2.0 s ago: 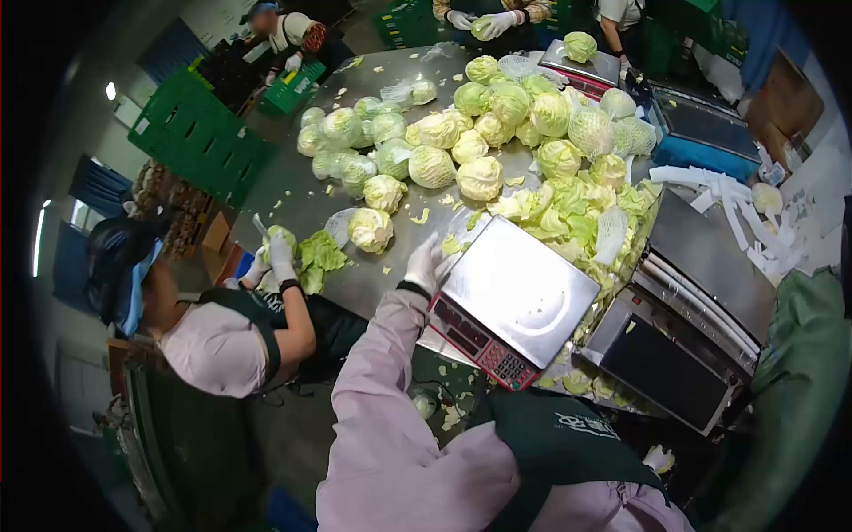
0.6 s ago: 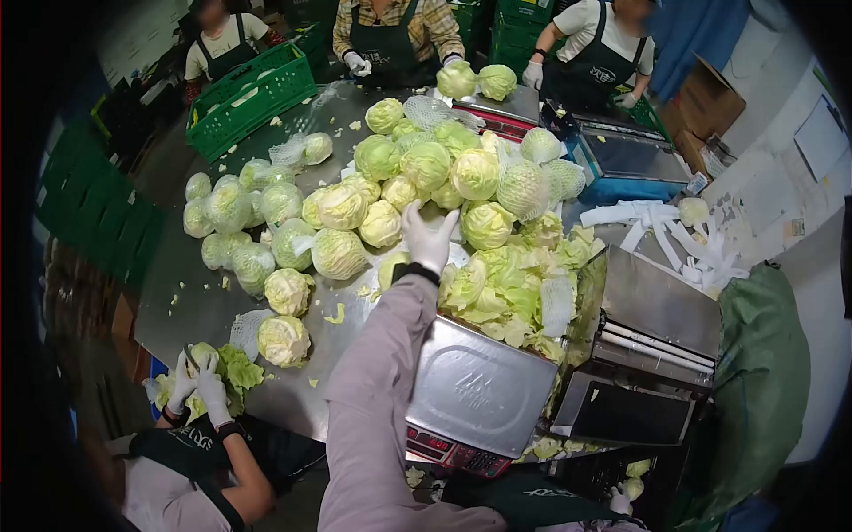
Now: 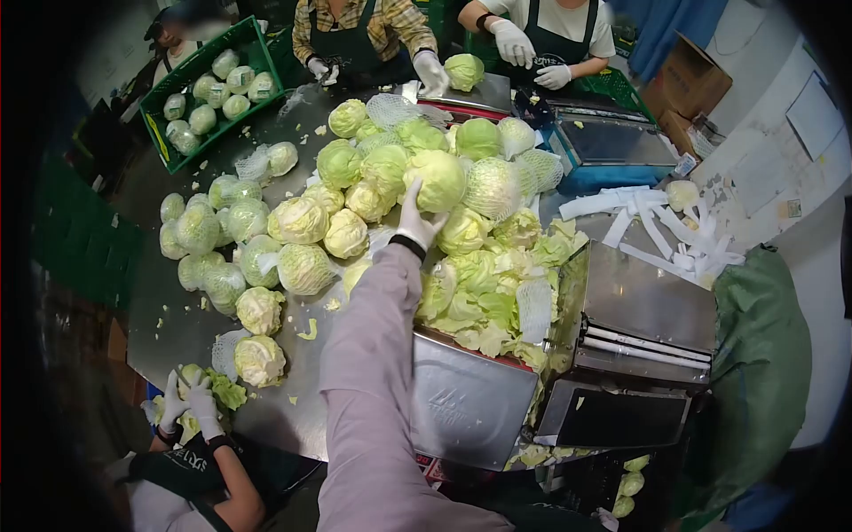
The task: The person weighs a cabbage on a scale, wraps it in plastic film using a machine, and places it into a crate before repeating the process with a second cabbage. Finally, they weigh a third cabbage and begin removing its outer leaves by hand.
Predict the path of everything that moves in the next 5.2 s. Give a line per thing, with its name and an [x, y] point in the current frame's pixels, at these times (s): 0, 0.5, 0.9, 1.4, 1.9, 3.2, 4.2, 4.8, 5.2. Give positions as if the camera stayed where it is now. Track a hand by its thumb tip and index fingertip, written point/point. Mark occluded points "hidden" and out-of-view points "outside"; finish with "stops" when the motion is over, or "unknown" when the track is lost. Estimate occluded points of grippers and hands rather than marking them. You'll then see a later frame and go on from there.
light green cabbage: [434, 181] [464, 409] [485, 448] [485, 458] [485, 458] [524, 493] outside outside outside
left hand: [418, 179]/[429, 185] [429, 408]/[478, 396] [458, 460]/[506, 452] [497, 499]/[516, 488] [503, 500]/[509, 488] [532, 499]/[478, 481] outside/[480, 506] outside/[529, 504] outside/[536, 489]
right hand: [601, 507]/[596, 507] [546, 446]/[540, 422] [526, 449]/[517, 424] outside unknown

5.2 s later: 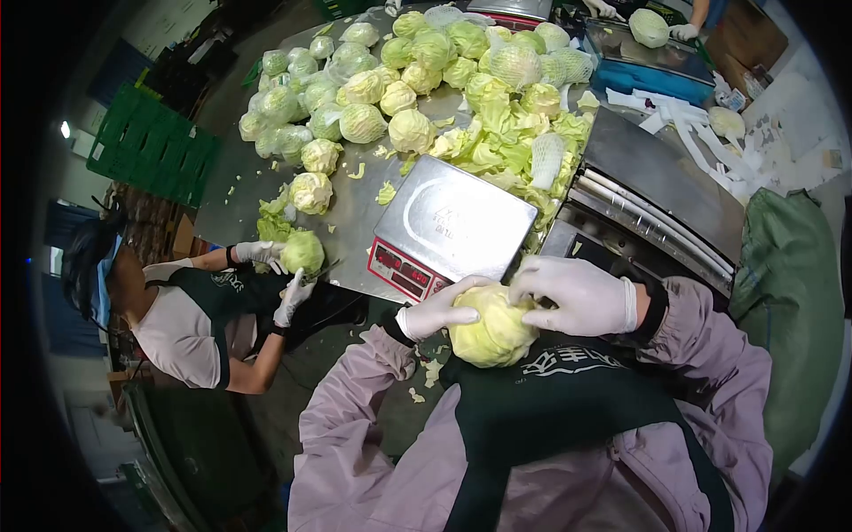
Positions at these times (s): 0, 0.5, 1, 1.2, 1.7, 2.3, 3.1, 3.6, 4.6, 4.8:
light green cabbage: [493, 326] [492, 326] [492, 331] [492, 332] [472, 331] [469, 327] [479, 331] [491, 334] [483, 334] [471, 304]
left hand: [479, 320]/[498, 287] [467, 305]/[490, 292] [475, 321]/[487, 298] [465, 318]/[486, 299] [424, 310]/[482, 301] [417, 318]/[473, 284] [427, 283]/[499, 292] [449, 295]/[506, 300] [430, 307]/[502, 286] [420, 284]/[479, 265]
right hand: [531, 323]/[520, 301] [520, 334]/[519, 298] [529, 324]/[519, 304] [528, 318]/[512, 296] [539, 304]/[507, 295] [499, 320]/[496, 296] [520, 298]/[502, 261] [547, 204]/[552, 202] [545, 221]/[541, 196] [520, 299]/[504, 281]

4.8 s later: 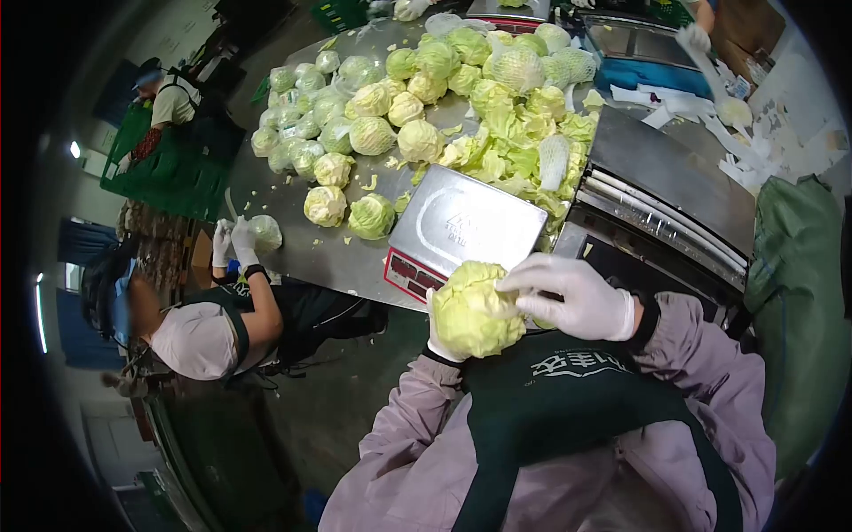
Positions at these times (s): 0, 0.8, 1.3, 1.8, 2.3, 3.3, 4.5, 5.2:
light green cabbage: [478, 310] [483, 304] [484, 303] [494, 286] [502, 286] [488, 307] [454, 263] [467, 253]
left hand: [430, 291]/[488, 271] [445, 284]/[490, 268] [452, 282]/[491, 270] [443, 279]/[507, 272] [448, 273]/[502, 262] [442, 285]/[487, 276] [418, 263]/[447, 247] [432, 251]/[416, 249]
right hand: [524, 303]/[507, 286] [554, 226]/[546, 196] [550, 210]/[544, 180] [521, 279]/[513, 247] [523, 293]/[520, 271] [526, 325]/[512, 312] [559, 205]/[577, 154] [559, 304]/[549, 283]

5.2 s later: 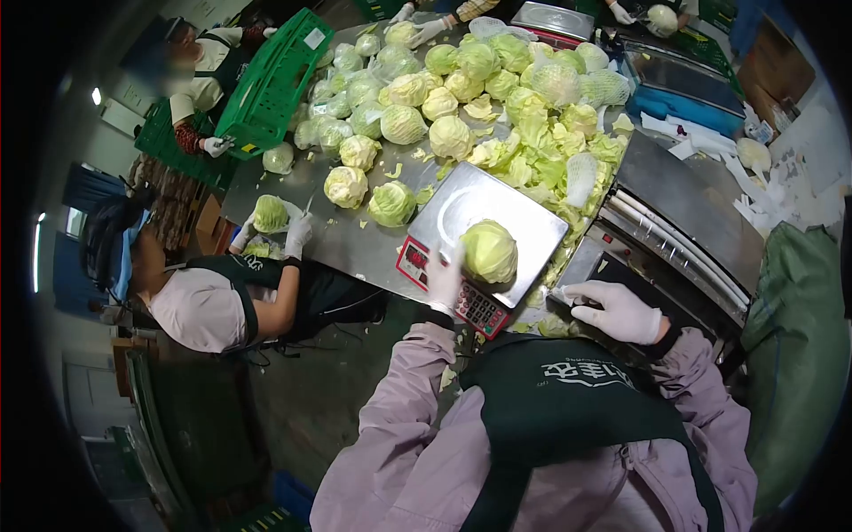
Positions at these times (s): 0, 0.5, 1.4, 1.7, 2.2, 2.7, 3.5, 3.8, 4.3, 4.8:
light green cabbage: [487, 251] [487, 251] [487, 251] [488, 249] [493, 235] stops
left hand: [454, 246]/[436, 243] [357, 245]/[354, 235] [439, 251]/[417, 232] [511, 274]/[468, 226] [511, 261]/[477, 212] [443, 165]/[438, 160] [452, 141]/[456, 147] [425, 124]/[431, 129] [462, 130]/[426, 122] [455, 128]/[437, 106]
right hand: [577, 313]/[569, 292] [493, 467]/[467, 441] [612, 340]/[603, 312] [586, 339]/[579, 318] [585, 334]/[579, 315] [592, 309]/[587, 295] [589, 267]/[583, 252] [592, 274]/[587, 257] [593, 270]/[589, 255] [587, 241]/[579, 229]

